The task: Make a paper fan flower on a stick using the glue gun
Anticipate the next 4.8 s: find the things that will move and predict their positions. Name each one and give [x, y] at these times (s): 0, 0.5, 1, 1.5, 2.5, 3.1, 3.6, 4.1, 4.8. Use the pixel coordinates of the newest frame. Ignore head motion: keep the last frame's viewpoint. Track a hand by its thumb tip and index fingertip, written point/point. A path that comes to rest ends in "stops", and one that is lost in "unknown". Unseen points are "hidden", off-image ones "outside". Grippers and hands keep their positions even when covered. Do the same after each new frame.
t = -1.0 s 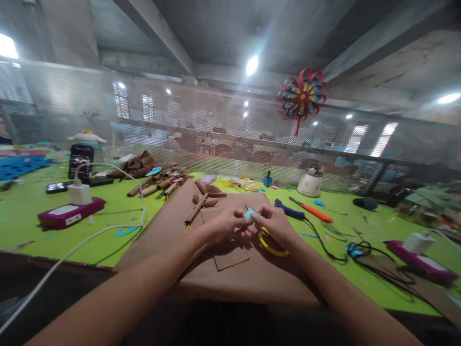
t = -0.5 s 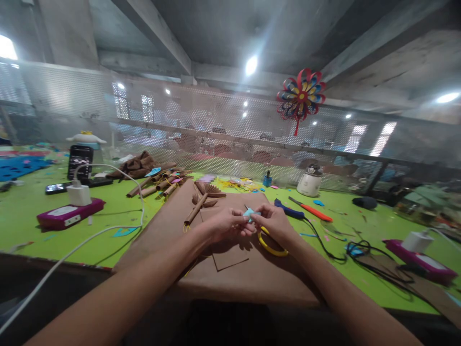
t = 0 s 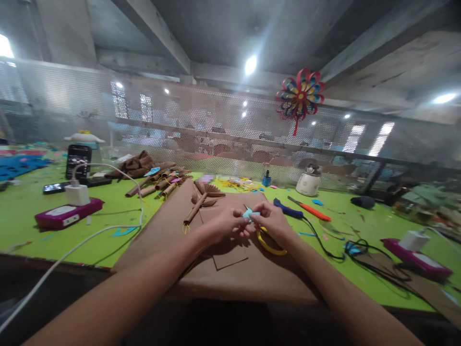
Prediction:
small light blue folded paper: [248, 214] [248, 215] [248, 214] [249, 212] [250, 212] [253, 221] [253, 223] stops
left hand: [254, 221]/[253, 226] [254, 221]/[254, 225] [255, 222]/[256, 227] [253, 221]/[252, 225] [251, 216]/[251, 219] [255, 229]/[256, 233] [256, 231]/[258, 235] [257, 231]/[258, 237] [257, 232]/[256, 233]
right hand: [250, 216]/[254, 214] [250, 215]/[251, 219] [249, 213]/[254, 220] [249, 215]/[256, 222] [259, 214]/[255, 211] [262, 230]/[257, 227] [257, 225]/[258, 226] [251, 222]/[258, 223] [250, 220]/[258, 221]

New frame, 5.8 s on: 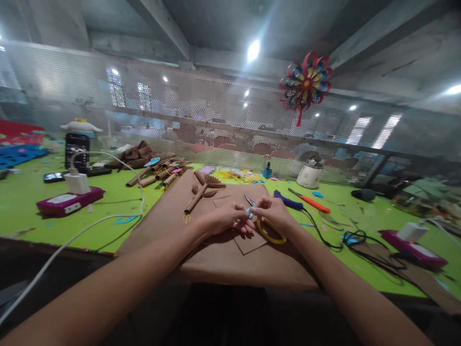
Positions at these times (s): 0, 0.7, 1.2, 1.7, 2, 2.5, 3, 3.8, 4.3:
left hand: [254, 217]/[254, 221] [254, 215]/[252, 220] [256, 215]/[254, 222] [253, 218]/[254, 221] [254, 217]/[253, 221] [255, 215]/[252, 219] stops

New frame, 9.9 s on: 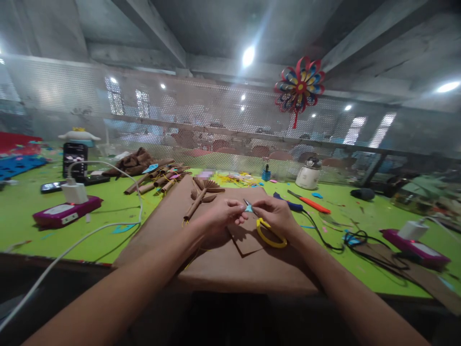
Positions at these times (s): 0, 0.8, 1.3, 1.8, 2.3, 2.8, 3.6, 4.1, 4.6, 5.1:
left hand: [250, 208]/[247, 214] [252, 210]/[252, 217] [254, 209]/[250, 216] [253, 213]/[250, 218] [254, 214]/[250, 219] [253, 213]/[255, 222] [253, 221]/[252, 223] [254, 215]/[249, 218] unknown
right hand: [254, 209]/[252, 210] [253, 210]/[255, 209] [254, 214]/[252, 209] [253, 217]/[251, 213] [251, 217]/[253, 219] [252, 215]/[256, 219] [250, 216]/[250, 207] stops

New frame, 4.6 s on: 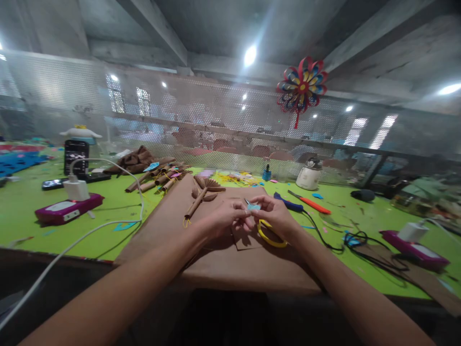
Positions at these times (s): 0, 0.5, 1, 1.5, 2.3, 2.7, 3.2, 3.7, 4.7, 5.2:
small light blue folded paper: [253, 208] [252, 207] [252, 214] [252, 212] [251, 217] [251, 212] [252, 214] [252, 210] [250, 205] [248, 200]
right hand: [253, 212]/[252, 204] [255, 211]/[251, 203] [254, 215]/[254, 214] [254, 213]/[252, 212] [252, 216]/[249, 221] [253, 214]/[250, 212] [251, 210]/[255, 218] [251, 209]/[257, 217] [250, 208]/[253, 213] [269, 185]/[270, 195]

